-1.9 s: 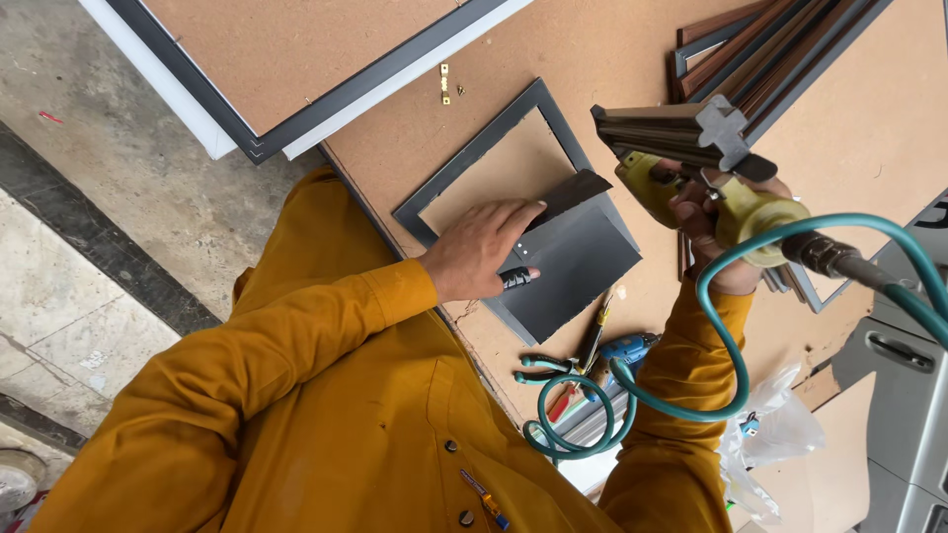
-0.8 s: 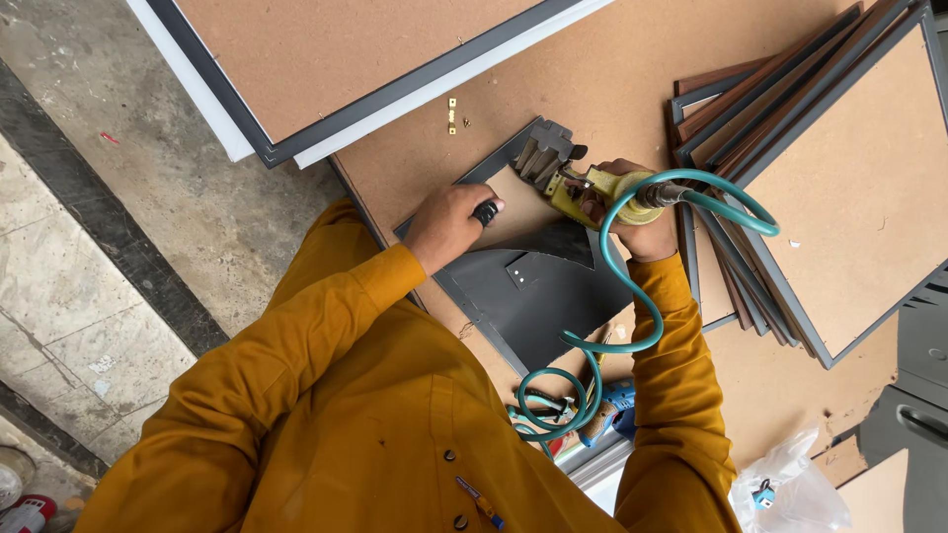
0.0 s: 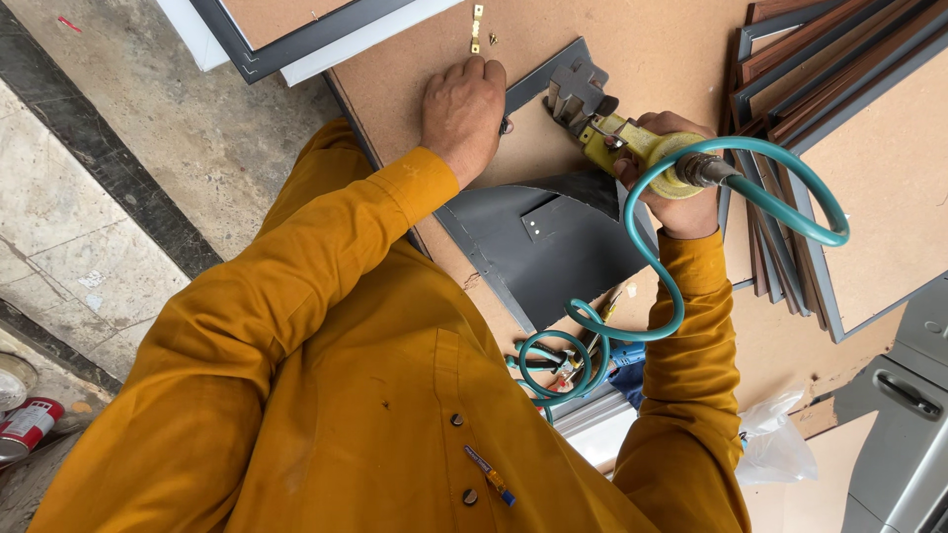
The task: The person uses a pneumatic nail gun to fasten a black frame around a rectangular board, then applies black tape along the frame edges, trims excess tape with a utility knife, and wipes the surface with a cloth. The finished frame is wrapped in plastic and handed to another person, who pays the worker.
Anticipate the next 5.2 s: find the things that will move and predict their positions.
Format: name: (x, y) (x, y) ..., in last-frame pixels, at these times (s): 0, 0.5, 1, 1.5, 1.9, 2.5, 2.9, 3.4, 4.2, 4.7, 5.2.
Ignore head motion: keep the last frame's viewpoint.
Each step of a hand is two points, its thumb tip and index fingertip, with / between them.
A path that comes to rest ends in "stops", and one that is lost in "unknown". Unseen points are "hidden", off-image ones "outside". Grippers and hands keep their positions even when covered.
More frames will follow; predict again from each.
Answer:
yellow pneumatic nail gun: (615, 133) (659, 149) (557, 326) (480, 240) (468, 223) (468, 220) (475, 296) (510, 354) (537, 380) (611, 424) (624, 396)
small black picture frame with easel back: (541, 192) (541, 192) (508, 196) (529, 183) (529, 183) (529, 183) (529, 183) (539, 196) (545, 187) (517, 179) (506, 215)
teal coiled air hose: (667, 296) (696, 338) (612, 482) (538, 405) (517, 388) (518, 388) (536, 457) (525, 491) (531, 515) outside outside
left hand: (509, 119)/(488, 84) (450, 112)/(465, 99) (445, 282)/(463, 237) (399, 295)/(435, 279) (408, 162)/(408, 135) (422, 159)/(416, 134) (422, 158)/(421, 131) (595, 200)/(615, 168) (602, 186)/(613, 149) (428, 182)/(438, 171) (434, 327)/(437, 325)
right hand: (615, 164)/(628, 145) (666, 204)/(685, 164) (542, 354)/(578, 338) (466, 271)/(489, 275) (456, 256)/(474, 262) (455, 254)/(475, 258) (467, 324)/(489, 330) (508, 372)/(528, 373) (517, 394)/(541, 403) (589, 434)/(607, 453) (602, 411)/(624, 427)

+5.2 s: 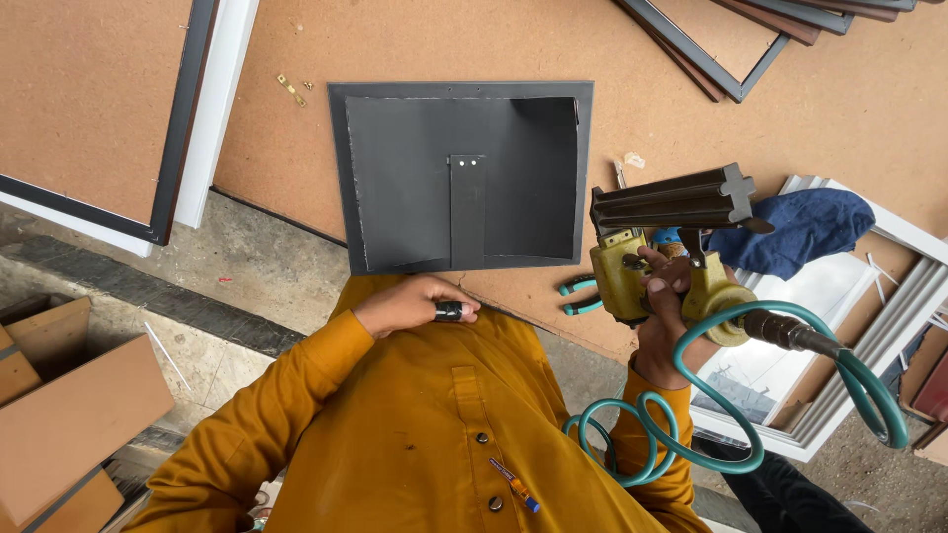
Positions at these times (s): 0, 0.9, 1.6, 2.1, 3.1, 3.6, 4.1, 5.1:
yellow pneumatic nail gun: (664, 249) (671, 213) (603, 130) (600, 128) (663, 162) (479, 137) (460, 128) (365, 173)
small black picture frame with easel back: (461, 175) (461, 175) (461, 175) (461, 175) (471, 175) (441, 169) (423, 167) (487, 186)
teal coiled air hose: (733, 415) (722, 381) (683, 274) (676, 270) (710, 334) (580, 281) (527, 320) (376, 344)
left hand: (471, 310)/(480, 307) (495, 128)/(512, 116) (508, 114)/(507, 83) (515, 99)/(514, 75) (465, 81)/(462, 74) (388, 132)/(367, 116) (449, 218)/(401, 132) (421, 294)/(445, 275)
right hand: (653, 280)/(685, 281) (656, 241)/(684, 243) (596, 165)/(620, 154) (594, 166)/(614, 153) (640, 202)/(668, 194) (477, 177)/(496, 162) (462, 178)/(477, 170) (357, 211)/(359, 210)

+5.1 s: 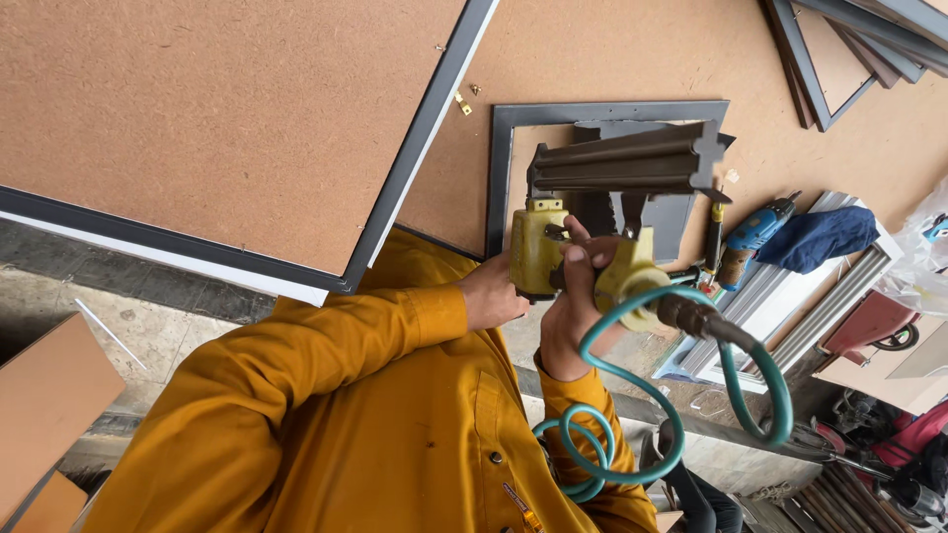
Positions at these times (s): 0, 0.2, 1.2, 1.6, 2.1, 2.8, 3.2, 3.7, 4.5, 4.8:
yellow pneumatic nail gun: (600, 219) (590, 205) (607, 193) (720, 246) (598, 156) (585, 129) (657, 125) (606, 125) (591, 141) (590, 134)
small black picture frame with easel back: (600, 190) (602, 189) (603, 191) (589, 198) (568, 199) (587, 195) (579, 211) (573, 223) stops
teal coiled air hose: (664, 403) (657, 372) (682, 357) (792, 419) (746, 261) (738, 208) (804, 251) (752, 223) (734, 229) (734, 223)
left hand: (539, 297)/(562, 279) (520, 298)/(540, 279) (502, 222)/(481, 223) (536, 220)/(537, 184) (611, 278)/(603, 213) (527, 208)/(516, 183) (622, 216)/(587, 168) (638, 245)/(629, 199) (487, 181)/(475, 173) (478, 167)/(472, 160)
right hand: (577, 253)/(603, 261) (574, 231)/(599, 236) (587, 227)/(617, 224) (691, 290)/(728, 291) (622, 185)/(632, 157) (621, 146)/(611, 104) (673, 162)/(694, 115) (628, 155)/(639, 108) (612, 165)/(616, 139) (612, 158)/(614, 134)

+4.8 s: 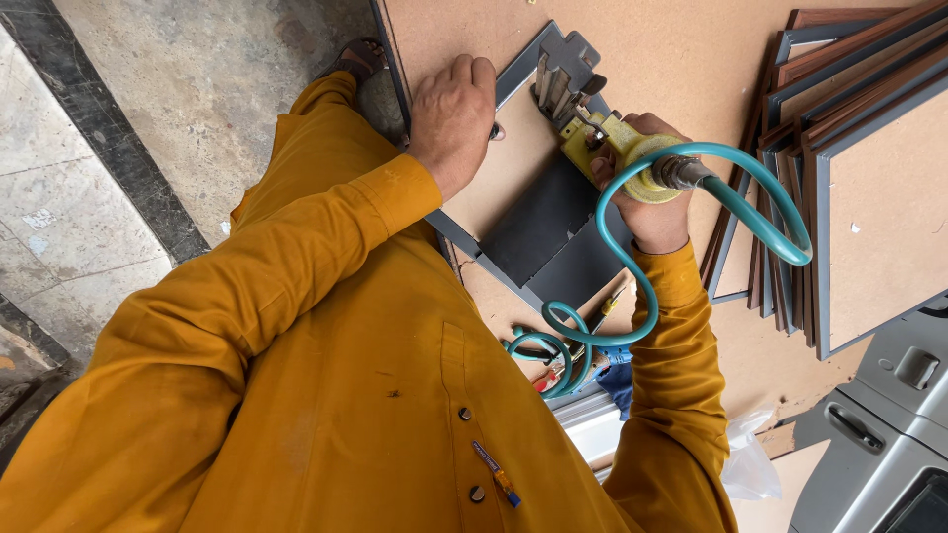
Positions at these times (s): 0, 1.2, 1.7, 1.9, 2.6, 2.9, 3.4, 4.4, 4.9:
yellow pneumatic nail gun: (595, 126) (512, 190) (652, 304) (579, 331) (520, 235) (507, 236) (505, 229) (535, 276) (567, 406)
small black picture frame with easel back: (536, 178) (536, 178) (545, 171) (558, 169) (565, 153) stops
teal coiled air hose: (644, 289) (517, 372) (592, 522) (593, 508) (464, 475) (459, 450) (433, 444) (483, 508) outside
left hand: (476, 97)/(479, 82) (437, 174)/(428, 140) (477, 221)/(508, 213) (502, 187)/(539, 213) (606, 182)/(606, 177) (509, 101)/(510, 93) (438, 164)/(430, 137) (442, 167)/(426, 126) (544, 333)/(489, 364)
right hand: (594, 164)/(614, 140) (519, 232)/(533, 207) (621, 335)/(654, 333) (572, 351)/(603, 330) (501, 270)/(515, 272) (493, 260)/(507, 266) (494, 259)/(505, 264) (518, 301)/(539, 305) (538, 405)/(570, 405)

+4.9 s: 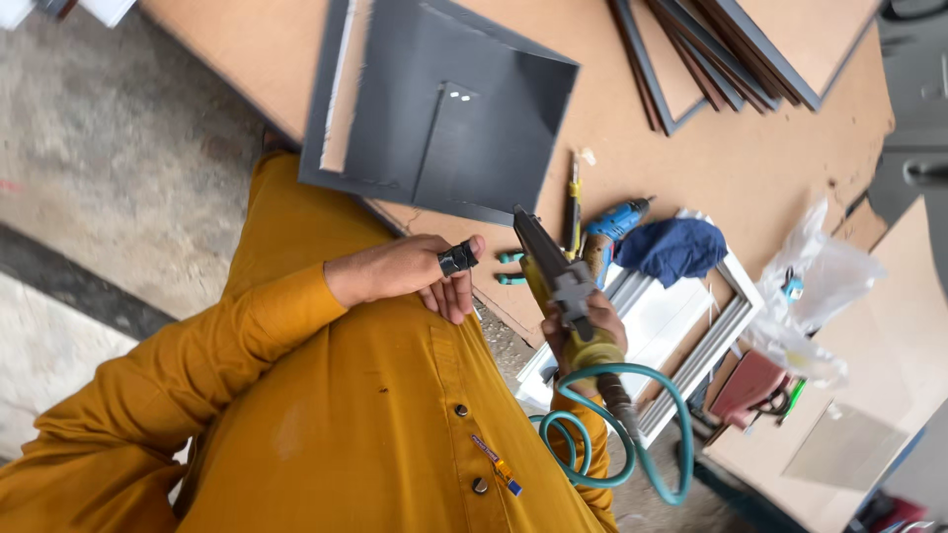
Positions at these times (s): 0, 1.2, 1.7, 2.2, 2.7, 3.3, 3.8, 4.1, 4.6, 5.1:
yellow pneumatic nail gun: (570, 303) (540, 328) (427, 442) outside outside outside outside hidden hidden hidden
small black picture frame with easel back: (440, 104) (440, 104) (440, 104) (440, 104) (440, 104) (440, 104) (440, 104) (440, 104) (440, 104) (426, 124)
teal coiled air hose: (625, 437) (457, 491) outside outside outside hidden hidden hidden hidden hidden
roll of black tape: hidden hidden hidden hidden outside outside outside (350, 470) (254, 145) (271, 51)
left hand: (484, 241)/(466, 305) (502, 326)/(506, 315) (397, 422)/(398, 411) outside (355, 528)/(364, 515) (358, 507)/(370, 497) outside (338, 469)/(347, 442) (293, 151)/(277, 132) (298, 81)/(285, 48)
right hand: (540, 318)/(569, 300) (475, 398)/(452, 389) (355, 531)/(365, 492) outside outside outside outside (408, 508)/(431, 475) (520, 237)/(543, 226) (498, 204)/(525, 203)

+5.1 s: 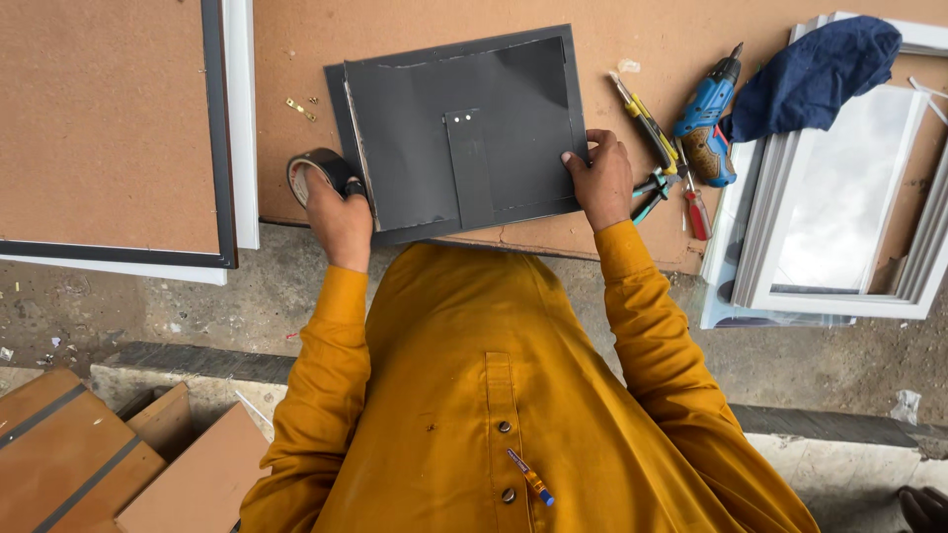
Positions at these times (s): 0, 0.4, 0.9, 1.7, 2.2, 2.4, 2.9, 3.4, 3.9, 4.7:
roll of black tape: (320, 178) (320, 134) (540, 261) (569, 285) (569, 277) (549, 275) (528, 270) (560, 277) (520, 253) (529, 232)
left hand: (353, 180)/(331, 165) (367, 185)/(336, 153) (530, 311)/(545, 276) (552, 306)/(534, 269) (539, 273)/(538, 226) (510, 257)/(533, 217) (510, 256)/(528, 223) (544, 330)/(536, 307) (542, 289)/(528, 277) (547, 273)/(533, 261)
right hand: (565, 155)/(591, 135) (561, 200)/(581, 178) (568, 326)/(600, 213) (575, 313)/(600, 241) (561, 333)/(586, 260) (556, 337)/(563, 279) (554, 315)/(558, 292) (591, 248)/(572, 228) (550, 299)/(569, 279) (561, 269)/(579, 267)

